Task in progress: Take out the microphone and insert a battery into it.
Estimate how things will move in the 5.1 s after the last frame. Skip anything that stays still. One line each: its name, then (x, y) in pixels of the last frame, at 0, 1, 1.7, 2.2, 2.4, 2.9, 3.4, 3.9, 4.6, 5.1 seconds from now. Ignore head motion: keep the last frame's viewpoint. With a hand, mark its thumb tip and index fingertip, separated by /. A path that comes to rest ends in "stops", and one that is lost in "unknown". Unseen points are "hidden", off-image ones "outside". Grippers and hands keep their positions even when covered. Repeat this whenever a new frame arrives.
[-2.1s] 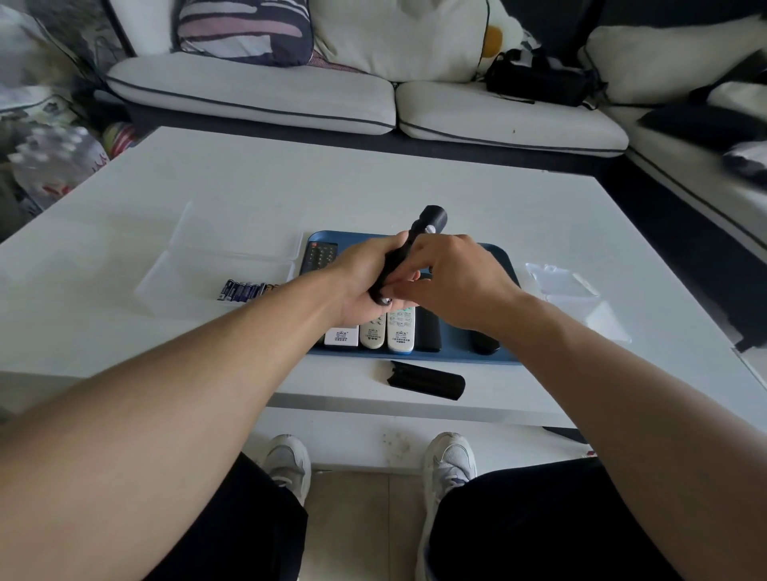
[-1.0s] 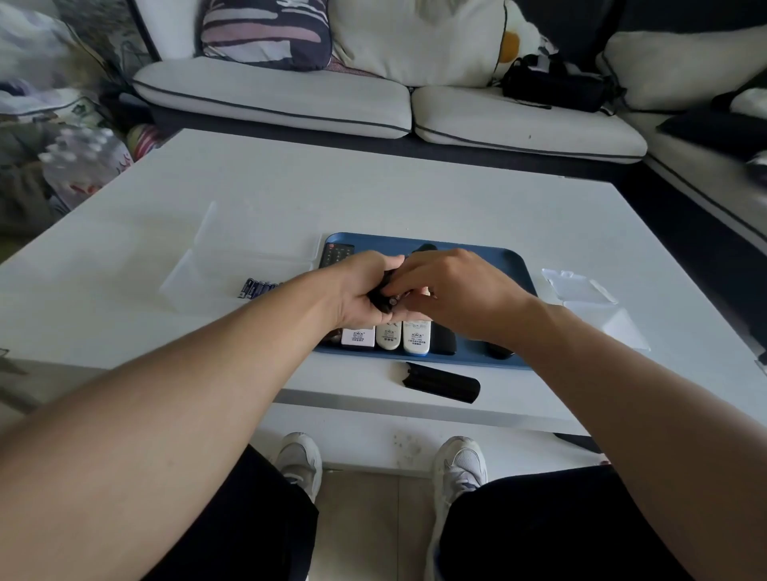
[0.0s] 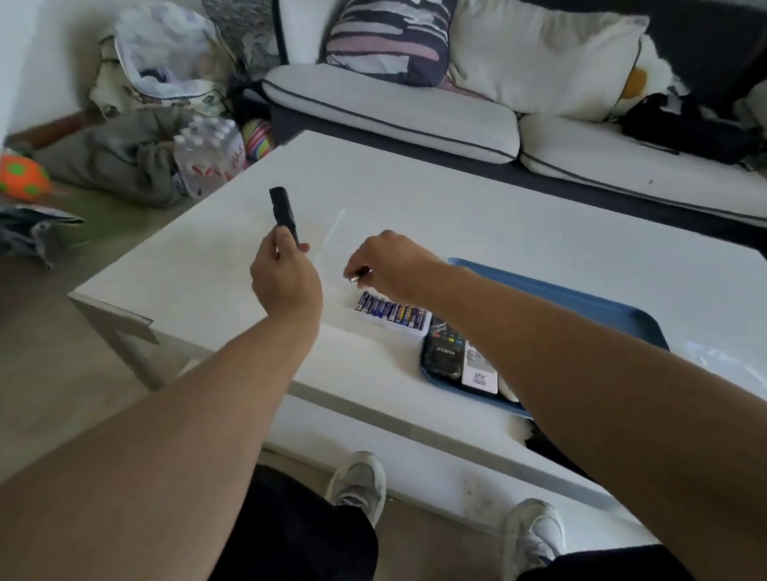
slim black remote control: (285, 222) (272, 227) (452, 238) (688, 327) (719, 336) (687, 333) (622, 318) (592, 318) (597, 308) (578, 304)
pair of dark blue batteries: (361, 274) (348, 304) (356, 300) stops
pair of black and gold batteries: hidden hidden hidden outside outside (758, 402) (736, 347) (619, 327) (600, 350) (647, 318)
left hand: (275, 232)/(293, 227) (261, 238)/(280, 230) (441, 241)/(462, 249) (678, 319)/(688, 330) (708, 329)/(718, 345) (675, 313)/(699, 329) (627, 309)/(638, 312) (605, 311)/(606, 318) (613, 321)/(612, 313) (597, 319)/(580, 300)
right hand: (367, 279)/(349, 276) (359, 288)/(348, 291) (593, 282)/(572, 273) outside outside (757, 444)/outside (740, 349)/(732, 340) (628, 327)/(624, 322) (601, 339)/(616, 322) (645, 320)/(637, 307)

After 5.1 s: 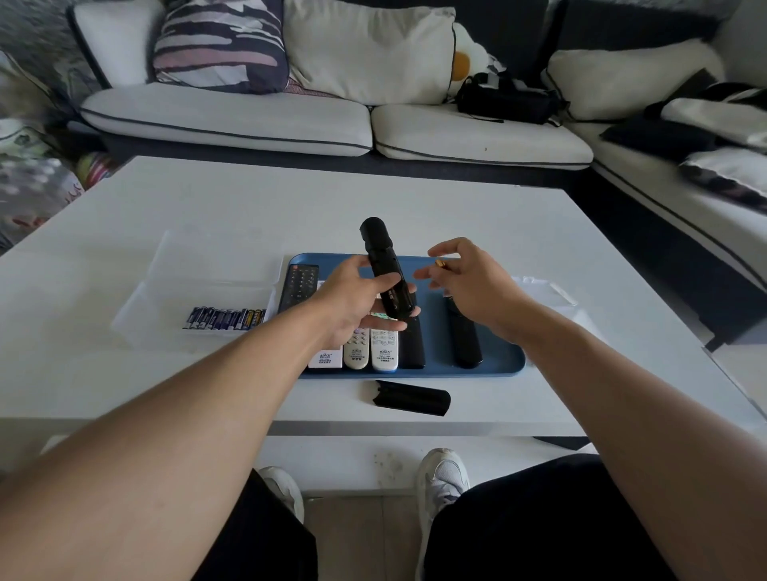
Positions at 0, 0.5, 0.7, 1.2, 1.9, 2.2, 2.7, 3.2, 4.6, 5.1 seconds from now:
slim black remote control: (386, 267) (371, 253) (368, 249) (359, 237) (383, 247) (394, 253) (356, 269) (359, 271) (386, 265) (395, 270)
black battery cover: (412, 398) (412, 398) (412, 398) (412, 398) (412, 398) (412, 398) (412, 398) (403, 403) (415, 296) (419, 290)
pair of black and gold batteries: (439, 265) (420, 271) (418, 264) (414, 262) (407, 283) (410, 288) (374, 304) (388, 297) hidden hidden
left hand: (399, 276)/(391, 264) (394, 268)/(381, 255) (391, 261)/(379, 252) (392, 257)/(371, 240) (405, 270)/(400, 251) (411, 279)/(412, 256) (373, 287)/(370, 277) (383, 287)/(376, 283) (396, 272)/(389, 264) (398, 277)/(369, 237)
right hand: (436, 267)/(430, 258) (415, 277)/(425, 267) (416, 270)/(428, 263) (422, 267)/(420, 259) (402, 297)/(426, 288) (402, 307)/(431, 296) (413, 396)/(424, 382) (408, 417)/(425, 385) (425, 307)/(419, 316) (436, 299)/(428, 310)

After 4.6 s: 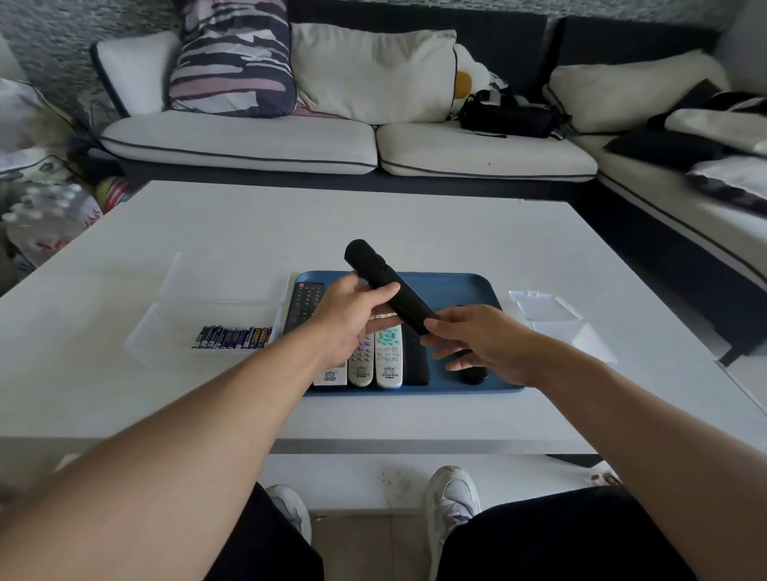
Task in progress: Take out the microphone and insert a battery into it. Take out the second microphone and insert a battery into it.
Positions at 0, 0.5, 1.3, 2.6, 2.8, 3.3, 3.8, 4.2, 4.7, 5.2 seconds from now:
slim black remote control: (388, 284) (401, 289) (442, 327) (428, 364) stops
slim black remote control: (473, 373) (473, 373) (473, 373) (434, 280) (412, 270) (372, 268) (379, 283) (382, 291) (379, 299) (339, 288)
black battery cover: hidden hidden hidden (454, 296) (435, 292) (397, 293) (400, 312) (403, 321) (400, 328) (370, 311)
left hand: (398, 290)/(391, 282) (401, 295)/(372, 256) (410, 377)/(412, 329) (421, 272)/(421, 289) (414, 270)/(399, 269) (382, 273)/(382, 270) (390, 291)/(391, 277) (395, 296)/(382, 266) (392, 301)/(380, 273) (362, 297)/(343, 283)
right hand: (428, 324)/(422, 333) (439, 316)/(431, 327) (448, 359)/(442, 350) (450, 283)/(451, 290) (434, 274)/(432, 288) (394, 281)/(395, 295) (396, 266)/(386, 264) (391, 273)/(378, 283) (386, 282)/(378, 305) (368, 320)/(376, 287)

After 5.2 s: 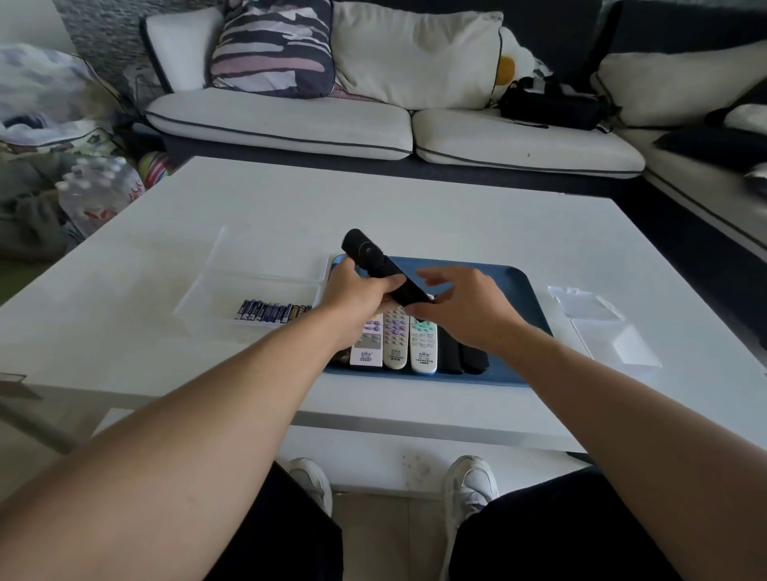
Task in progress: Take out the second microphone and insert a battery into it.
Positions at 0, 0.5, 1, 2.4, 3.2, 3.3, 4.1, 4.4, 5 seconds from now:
slim black remote control: (386, 270) (386, 273) (381, 275) (420, 268) (418, 258) (414, 260) (419, 264) (411, 267) (426, 283)
black battery cover: (413, 295) (427, 300) (435, 405) stops
pair of dark blue batteries: hidden hidden (392, 302) (424, 304) (427, 293) (424, 294) (425, 306) (447, 289) (408, 316)
left hand: (402, 281)/(383, 266) (375, 252)/(386, 263) (386, 265)/(392, 271) (417, 256)/(433, 273) (420, 253)/(434, 267) (416, 252)/(429, 268) (425, 259)/(436, 268) (409, 250)/(418, 275) (415, 272)/(437, 292)
right hand: (409, 304)/(417, 271) (411, 310)/(404, 297) (446, 426)/(436, 388) (429, 311)/(421, 290) (424, 288)/(428, 278) (422, 286)/(419, 275) (419, 297)/(433, 288) (449, 282)/(432, 266) (405, 320)/(398, 312)

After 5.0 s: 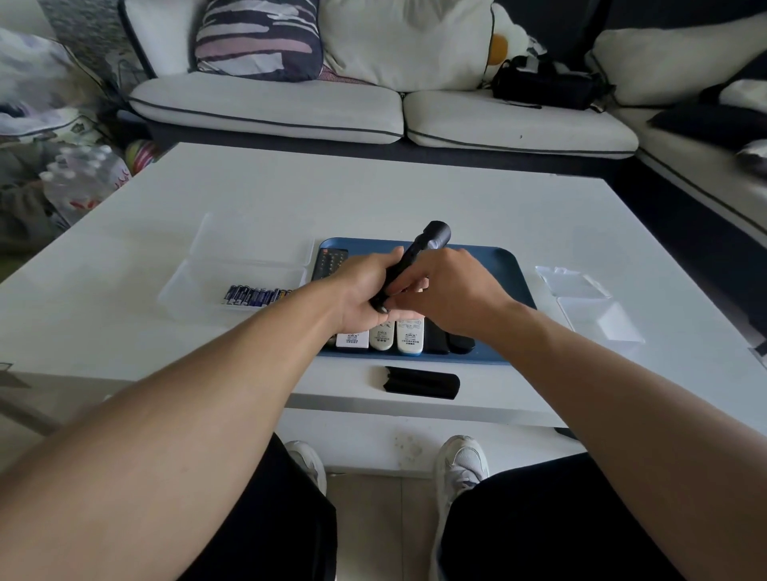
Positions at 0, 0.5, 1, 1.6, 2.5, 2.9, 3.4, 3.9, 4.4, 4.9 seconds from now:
slim black remote control: (409, 264) (393, 264) (390, 279) (395, 262) (210, 224) (131, 244) (98, 240) (92, 253) (97, 252) (203, 223)
pair of dark blue batteries: (391, 296) (385, 295) (432, 307) (474, 317) (359, 303) (219, 284) (207, 297) (189, 290) (191, 296) (202, 294)
left hand: (398, 252)/(420, 272) (388, 257)/(403, 269) (382, 266)/(401, 281) (391, 251)/(408, 268) (196, 224)/(220, 224) (118, 249)/(147, 247) (93, 252)/(122, 248) (85, 261)/(110, 252) (89, 258)/(112, 251) (189, 232)/(214, 230)
right hand: (387, 300)/(381, 292) (395, 296)/(377, 291) (421, 248)/(411, 255) (479, 328)/(458, 326) (329, 292)/(337, 307) (219, 287)/(234, 281) (222, 288)/(218, 293) (212, 275)/(204, 287) (212, 289)/(195, 295) (318, 232)/(305, 232)

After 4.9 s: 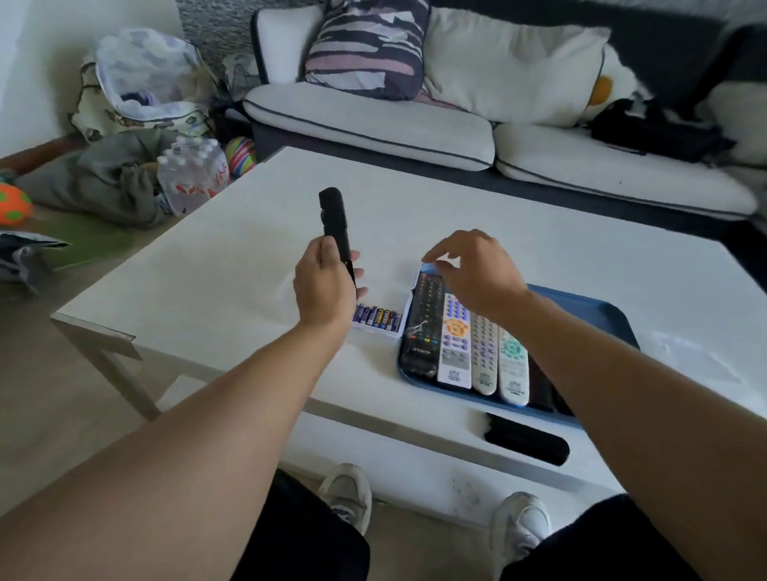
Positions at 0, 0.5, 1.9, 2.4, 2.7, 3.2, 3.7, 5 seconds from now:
slim black remote control: (338, 236) (552, 304) (570, 320) (538, 315) (535, 310) (530, 303) (507, 290) (503, 273)
pair of black and copper batteries: hidden hidden (667, 329) (549, 314) (535, 321) (529, 341) (565, 312) (535, 311)
left hand: (324, 243)/(346, 244) (546, 292)/(558, 301) (567, 305)/(581, 319) (533, 303)/(547, 321) (527, 302)/(544, 321) (538, 311)/(545, 317) (524, 304)/(518, 302) (528, 289)/(517, 282)
right hand: (440, 261)/(426, 258) (689, 321)/(655, 312) (663, 313)/(649, 301) (547, 312)/(548, 308) (536, 312)/(538, 308) (530, 336)/(548, 320) (565, 319)/(554, 303) (543, 322)/(545, 306)

